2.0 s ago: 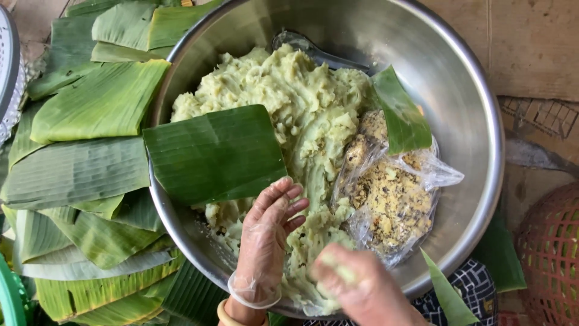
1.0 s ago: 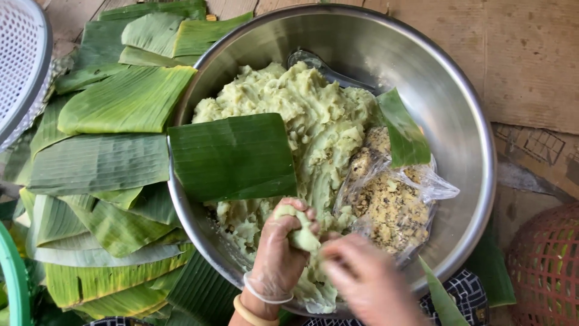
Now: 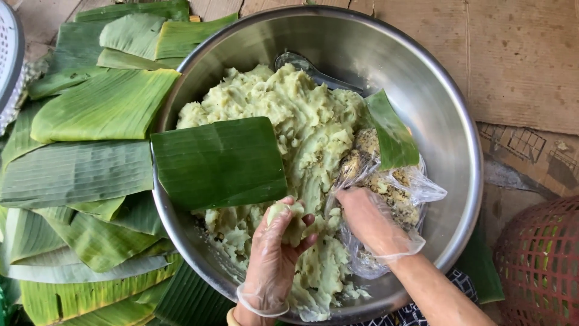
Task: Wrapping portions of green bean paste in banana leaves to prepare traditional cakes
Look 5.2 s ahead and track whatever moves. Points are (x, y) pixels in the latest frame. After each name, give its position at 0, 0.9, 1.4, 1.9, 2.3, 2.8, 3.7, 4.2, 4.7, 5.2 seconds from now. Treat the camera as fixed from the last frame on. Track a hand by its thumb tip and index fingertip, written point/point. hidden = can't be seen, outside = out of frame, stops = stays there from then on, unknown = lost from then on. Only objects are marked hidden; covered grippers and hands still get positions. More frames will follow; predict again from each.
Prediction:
small lump of pale green dough: (287, 222) (295, 223) (296, 224) (283, 218) (277, 209) (289, 219) (296, 225) (295, 233) stops
left hand: (285, 212)/(291, 199) (295, 218)/(299, 198) (295, 212)/(304, 197) (283, 223)/(278, 192) (280, 210)/(283, 183) (295, 217)/(300, 186) (278, 208)/(296, 185) (286, 217)/(296, 188) (284, 212)/(296, 193) (283, 213)/(293, 196)
right hand: (356, 208)/(340, 199) (362, 219)/(352, 202) (304, 230)/(302, 224) (317, 260)/(319, 232) (276, 243)/(283, 201) (292, 238)/(291, 208) (291, 239)/(289, 210) (286, 245)/(285, 218) stops

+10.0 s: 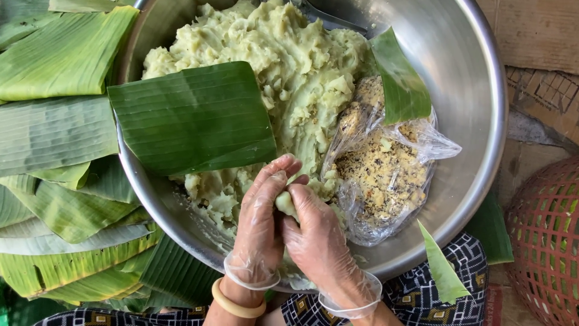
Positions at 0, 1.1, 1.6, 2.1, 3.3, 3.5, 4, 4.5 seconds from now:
right hand: (278, 214)/(278, 198) (275, 218)/(277, 211) stops

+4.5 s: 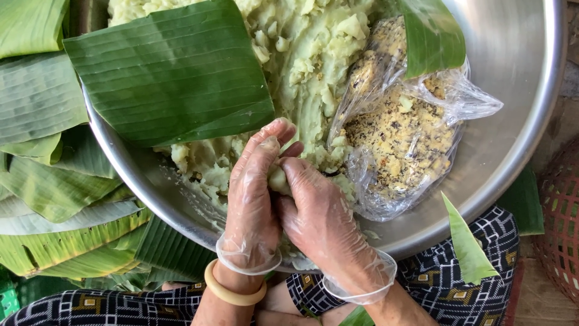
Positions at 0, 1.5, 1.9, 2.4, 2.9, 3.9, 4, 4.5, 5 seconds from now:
small lump of pale green dough: (278, 179) (279, 179) (282, 179) (283, 181) (298, 177) (297, 169) (283, 168) (292, 162) (301, 161)
left hand: (272, 147)/(286, 126) (272, 145)/(287, 126) (279, 144)/(291, 124) (282, 151)/(293, 125) (294, 159)/(299, 122) (287, 151)/(287, 125) (269, 147)/(269, 123) (272, 140)/(275, 116) (283, 143)/(292, 116)
right hand: (274, 196)/(276, 187) (274, 195)/(276, 183) (276, 194)/(276, 181) (281, 196)/(278, 180) (299, 189)/(290, 159) (352, 156)/(344, 120) (384, 146)/(370, 134) (403, 137)/(403, 138) (356, 165)/(339, 150)

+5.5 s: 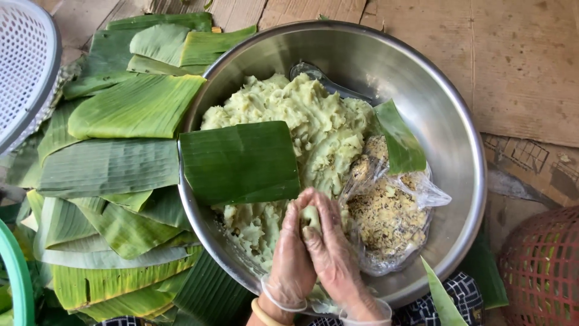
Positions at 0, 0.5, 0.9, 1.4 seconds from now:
small lump of pale green dough: (310, 220) (320, 226) (307, 249) (358, 254)
left hand: (292, 207)/(318, 190) (304, 222)/(313, 202) (291, 216)/(319, 203) (265, 228)/(262, 216)
right hand: (310, 233)/(316, 193) (315, 227)/(306, 218) (291, 256)/(294, 227) (370, 232)/(358, 218)

